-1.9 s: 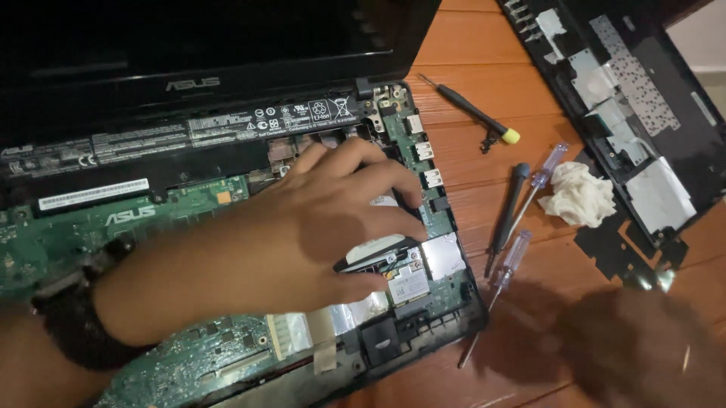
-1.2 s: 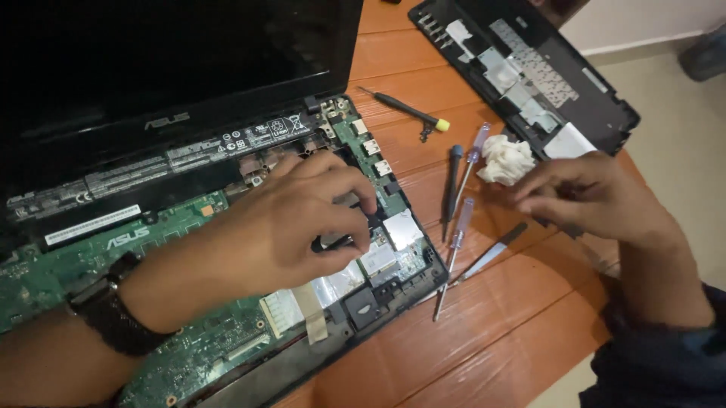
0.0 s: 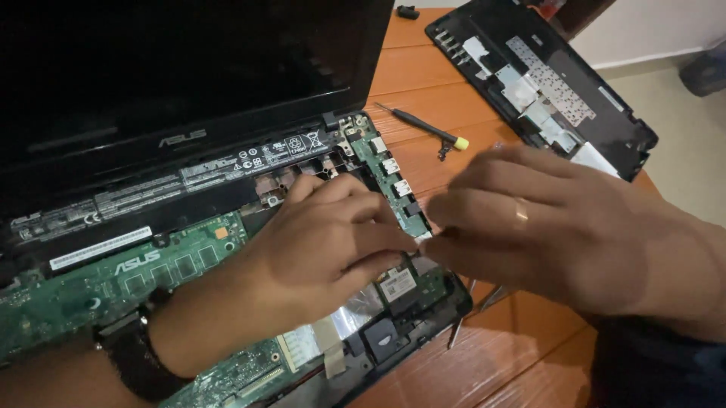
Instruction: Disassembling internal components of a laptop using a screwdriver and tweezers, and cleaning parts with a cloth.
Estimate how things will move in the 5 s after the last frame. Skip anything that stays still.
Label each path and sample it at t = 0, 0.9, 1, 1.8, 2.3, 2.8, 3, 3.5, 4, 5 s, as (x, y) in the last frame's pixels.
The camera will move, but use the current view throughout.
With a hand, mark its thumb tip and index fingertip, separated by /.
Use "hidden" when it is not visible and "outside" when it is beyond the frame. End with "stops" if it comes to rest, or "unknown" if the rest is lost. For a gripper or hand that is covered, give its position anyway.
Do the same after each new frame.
black screwdriver with blue cap: hidden hidden hidden (429, 256) (444, 257) (464, 260) (478, 274) hidden hidden hidden
left hand: (397, 262)/(409, 257) (399, 268)/(424, 257) (399, 265)/(427, 256) (405, 265)/(414, 257) (407, 268)/(414, 260) (401, 274)/(413, 274) (403, 280)/(423, 272) (406, 274)/(403, 282) (398, 279)/(415, 279) (419, 283)/(416, 278)
right hand: (452, 260)/(437, 241) (460, 283)/(439, 261) (462, 286)/(440, 262) (464, 288)/(463, 284) (477, 248)/(459, 265) (443, 299)/(426, 205) (445, 309)/(446, 274) (461, 340)/(409, 307) (449, 323)/(425, 311) (448, 288)/(431, 293)

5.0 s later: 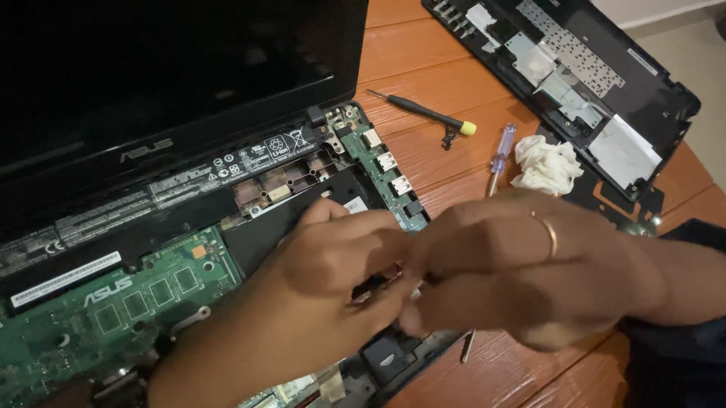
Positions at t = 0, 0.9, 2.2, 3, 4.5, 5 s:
black screwdriver with blue cap: hidden hidden hidden (491, 271) outside (488, 133)
left hand: (413, 297)/(411, 292) (383, 290)/(427, 286) (409, 294)/(413, 274) (398, 297)/(397, 301) (406, 390)/(422, 301) outside
right hand: (441, 310)/(421, 315) (445, 329)/(405, 345) (493, 285)/(443, 293) (466, 295)/(447, 264) outside (498, 147)/(490, 138)

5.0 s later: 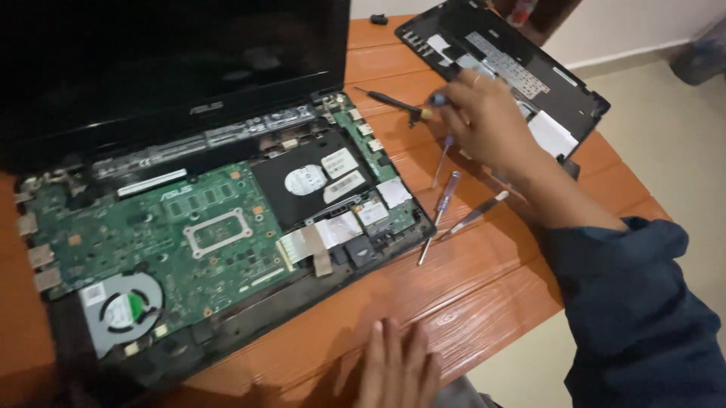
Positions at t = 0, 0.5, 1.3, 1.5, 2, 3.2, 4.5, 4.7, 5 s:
black screwdriver with blue cap: (440, 102) (419, 102) (491, 191) (462, 220) stops
crumpled white cloth: (482, 133) (482, 133) (482, 133) (482, 133) (467, 144) (385, 235) (346, 275) (344, 276) (348, 282)
left hand: (408, 378)/(427, 342) (388, 266)/(369, 212) (336, 222)/(347, 163) (314, 277)/(350, 172) (295, 274)/(348, 191) (276, 274)/(341, 205) (288, 276)/(339, 229) (294, 290)/(340, 228) (280, 274)/(347, 230)
right hand: (445, 107)/(439, 102) (431, 106)/(413, 86) (479, 204)/(463, 185) (479, 213)/(462, 174) (471, 185)/(451, 158) (374, 277)/(329, 261) (334, 289)/(301, 277) stops

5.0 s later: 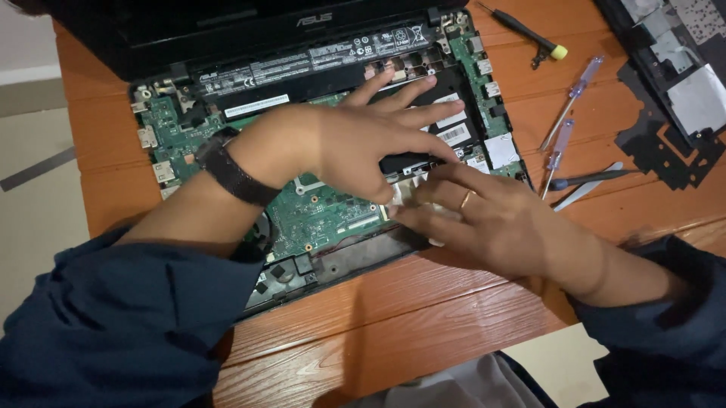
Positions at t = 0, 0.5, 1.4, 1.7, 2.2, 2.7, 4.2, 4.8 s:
crumpled white cloth: (440, 218) (436, 236) (438, 203) (438, 191) (517, 177) (431, 244) (201, 304) (116, 293)
left hand: (367, 191)/(447, 161) (367, 175)/(446, 143) (354, 206)/(447, 150) (354, 203)/(450, 150) (464, 335)/(471, 291) (460, 331)/(456, 280) (472, 330)/(492, 289) (452, 325)/(481, 291)
right hand: (427, 226)/(400, 207) (425, 239)/(390, 211) (426, 245)/(404, 205) (452, 234)/(426, 193) (522, 191)/(527, 159) (462, 270)/(441, 238) (276, 269)/(203, 282) (165, 282)/(133, 274)

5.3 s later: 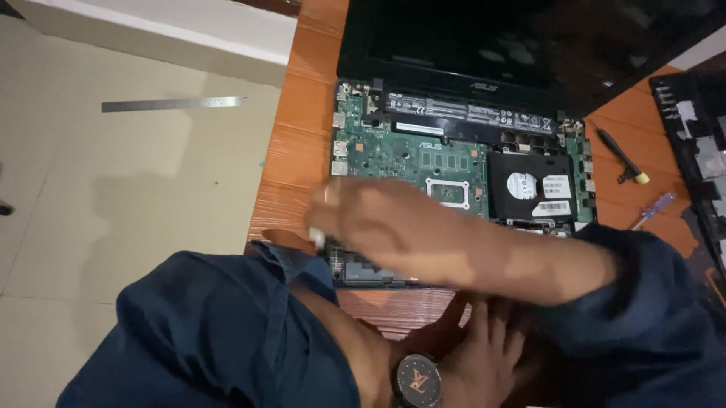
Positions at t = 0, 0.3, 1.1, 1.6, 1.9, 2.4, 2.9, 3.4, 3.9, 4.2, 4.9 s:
crumpled white cloth: (318, 237) (337, 123) (317, 223) (321, 237) (323, 240) (336, 224) (314, 195) (333, 179) (318, 225) (314, 224) (335, 268)
left hand: (496, 369)/(530, 347) (500, 374)/(534, 354) (488, 366)/(535, 351) (482, 343)/(531, 339) (495, 371)/(529, 355) (488, 351)/(532, 341) (502, 366)/(531, 351) (489, 355)/(533, 342) (501, 369)/(528, 349) (501, 368)/(532, 348) (502, 375)/(528, 356)
right hand: (331, 228)/(320, 226) (342, 140)/(320, 115) (346, 212)/(322, 230) (354, 224)/(323, 246) (332, 238)/(325, 250) (368, 200)/(331, 209) (328, 189)/(314, 194) (319, 257)/(330, 259) (324, 219)/(330, 229) (329, 223)/(321, 220) (348, 249)/(335, 276)

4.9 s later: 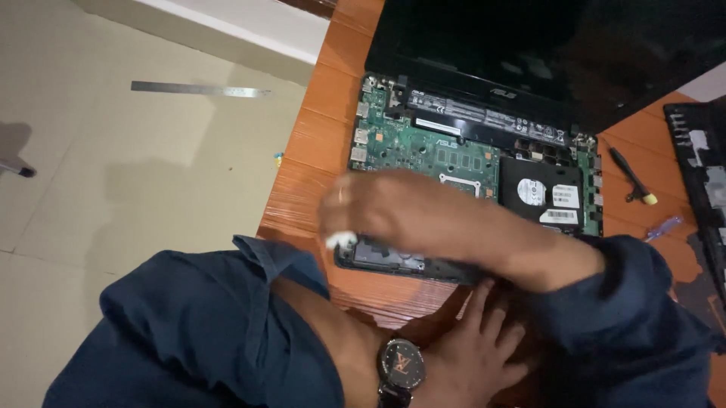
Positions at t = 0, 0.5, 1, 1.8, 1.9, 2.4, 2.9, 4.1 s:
crumpled white cloth: (341, 240) (401, 97) (342, 102) (376, 49) (354, 78) (436, 53) (453, 71) (669, 118)
left hand: (493, 378)/(520, 363) (503, 368)/(531, 353) (490, 348)/(516, 339) (499, 337)/(520, 319) (497, 339)/(516, 322) (505, 348)/(541, 342) (501, 344)/(535, 340) (511, 366)/(529, 347)
right hand: (357, 219)/(340, 251) (420, 105)/(389, 92) (346, 92)/(336, 98) (394, 38)/(361, 27) (366, 68)/(349, 60) (462, 41)/(420, 27) (484, 69)/(444, 59) (718, 136)/(704, 90)

